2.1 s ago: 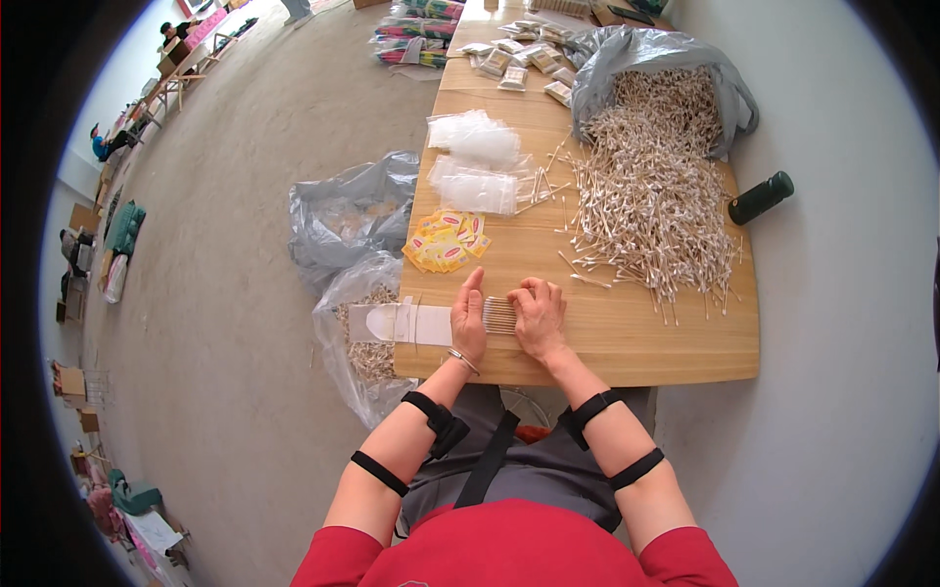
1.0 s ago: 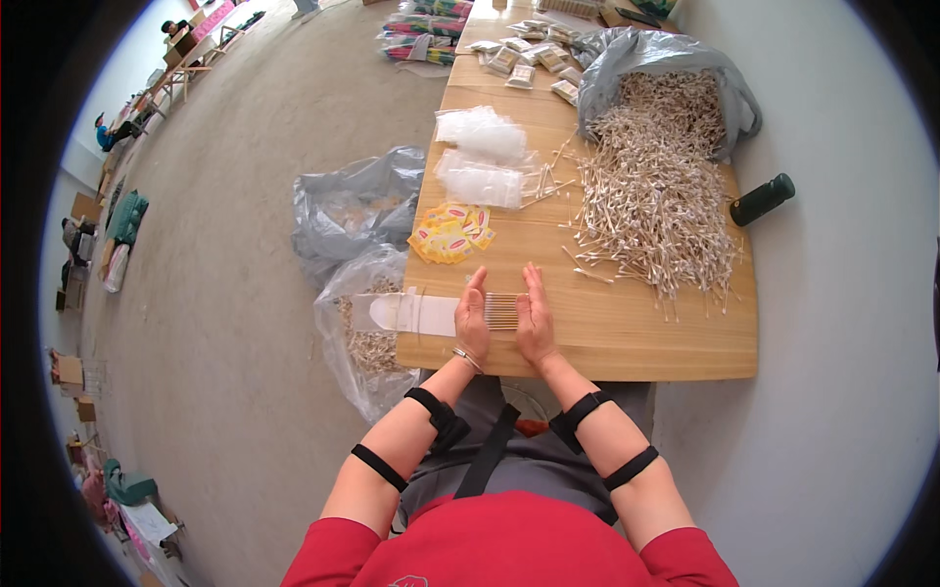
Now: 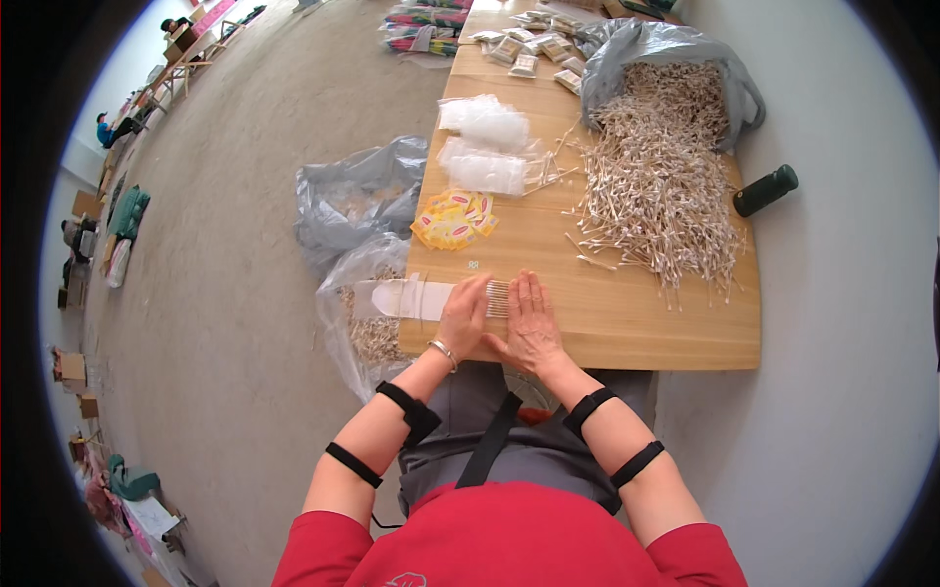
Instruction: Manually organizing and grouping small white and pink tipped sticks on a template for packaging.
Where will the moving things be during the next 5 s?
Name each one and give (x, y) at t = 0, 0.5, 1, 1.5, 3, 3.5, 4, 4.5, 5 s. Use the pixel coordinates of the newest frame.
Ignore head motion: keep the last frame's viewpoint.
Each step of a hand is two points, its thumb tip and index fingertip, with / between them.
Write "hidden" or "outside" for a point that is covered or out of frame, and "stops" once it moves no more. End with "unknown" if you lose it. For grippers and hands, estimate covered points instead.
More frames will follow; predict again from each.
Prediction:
bunch of cotton swabs: (505, 299) (505, 299) (505, 298) (505, 297) (506, 301) (503, 305) (480, 303) (442, 301) (443, 302)
left hand: (489, 300)/(485, 271) (505, 354)/(502, 312) (513, 357)/(501, 308) (516, 350)/(502, 301) (497, 320)/(498, 284) (495, 308)/(492, 285) (461, 281)/(469, 264) (421, 282)/(432, 267) (405, 310)/(401, 264)

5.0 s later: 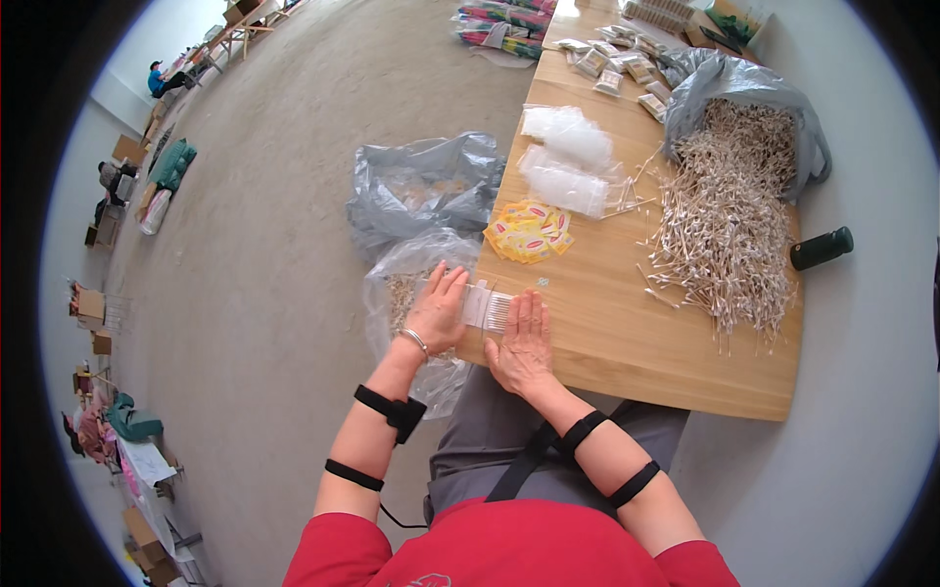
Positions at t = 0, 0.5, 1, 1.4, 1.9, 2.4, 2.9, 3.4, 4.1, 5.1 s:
bunch of cotton swabs: (504, 313) (496, 311) (489, 309) (483, 307) (478, 306) (452, 303) (451, 303) (460, 305) (463, 303) (455, 300)
left hand: (463, 315)/(467, 269) (459, 323)/(474, 282) (458, 329)/(472, 284) (460, 330)/(472, 285) (462, 328)/(474, 285) (442, 295)/(422, 265) (452, 286)/(455, 288) (449, 283)/(452, 290) (451, 282)/(452, 289) (590, 313)/(602, 291)

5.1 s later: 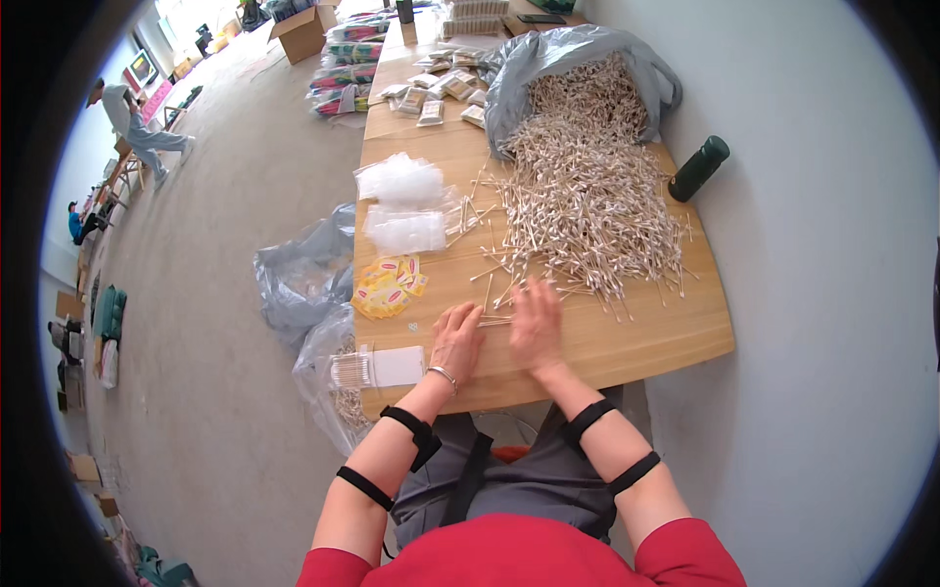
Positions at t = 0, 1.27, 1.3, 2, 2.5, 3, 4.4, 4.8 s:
bunch of cotton swabs: (499, 305) (509, 307) (507, 308) (479, 325) (495, 322) (497, 327) (482, 330) (477, 329)
left hand: (478, 335)/(479, 310) (498, 314)/(497, 305) (501, 317)/(501, 308) (482, 338)/(473, 309) (478, 331)/(482, 318) (483, 335)/(485, 326) (465, 338)/(470, 309) (447, 330)/(441, 303)
right hand: (516, 315)/(520, 288) (534, 294)/(530, 276) (534, 293)/(528, 276) (485, 318)/(482, 309) (534, 312)/(535, 308) (512, 298)/(512, 295) (497, 320)/(497, 300) (471, 350)/(484, 305)

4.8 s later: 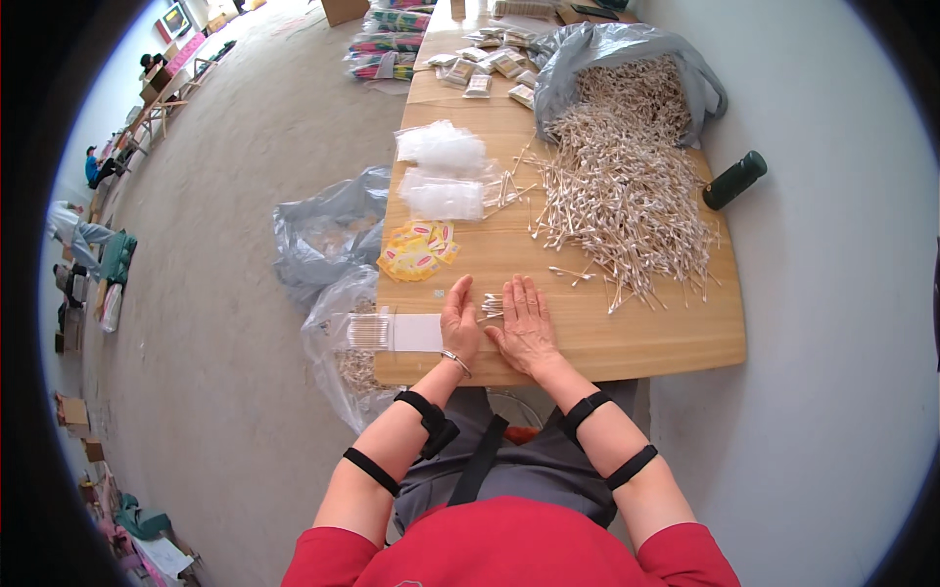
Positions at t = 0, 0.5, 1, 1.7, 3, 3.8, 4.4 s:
right hand: (491, 326)/(509, 282) (503, 302)/(516, 268) (510, 294)/(513, 289) (507, 304)/(508, 294) (483, 353)/(500, 299) (503, 309)/(516, 272) (480, 338)/(501, 283)

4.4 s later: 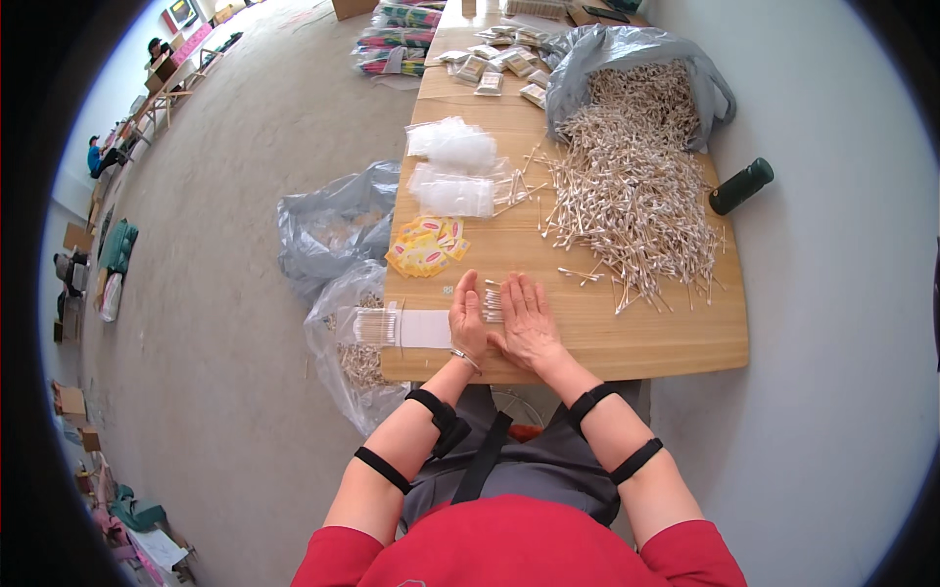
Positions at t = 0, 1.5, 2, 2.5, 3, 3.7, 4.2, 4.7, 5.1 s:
bunch of cotton swabs: (499, 302) (500, 312) (497, 310) (503, 313) (486, 318) stops
right hand: (486, 336)/(508, 281) (485, 350)/(511, 296) (490, 328)/(509, 282) (527, 289)/(529, 266) (501, 300)/(498, 281) (496, 322)/(512, 285) (473, 354)/(493, 301) (478, 349)/(495, 298) unknown

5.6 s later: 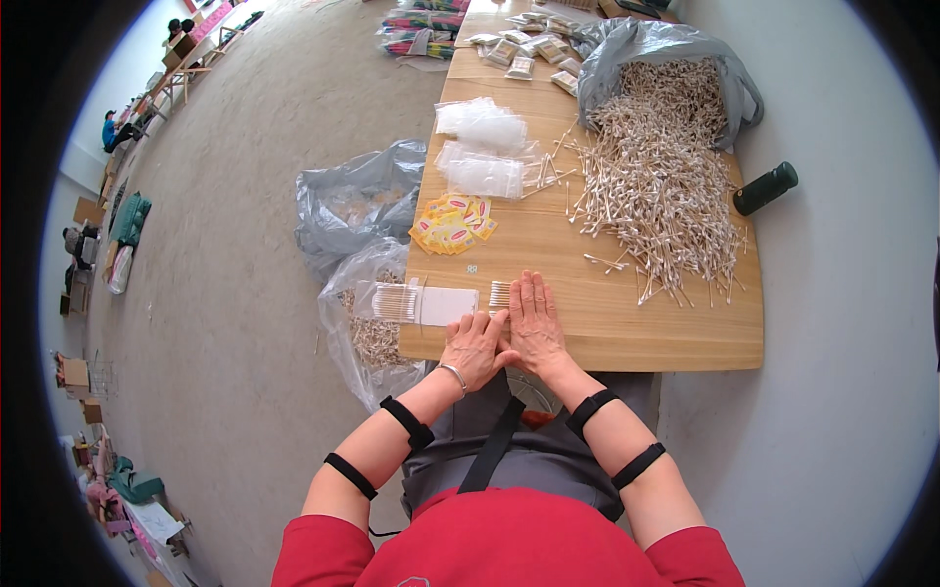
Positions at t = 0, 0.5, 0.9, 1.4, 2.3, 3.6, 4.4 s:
bunch of cotton swabs: (507, 299) (507, 299) (508, 299) (507, 299) (508, 300) (469, 307) (475, 305)
left hand: (515, 355)/(505, 309) (516, 349)/(504, 303) (519, 341)/(503, 296) (517, 342)/(503, 296) (499, 320)/(501, 285) (451, 287)/(456, 268) (451, 292)/(450, 272)

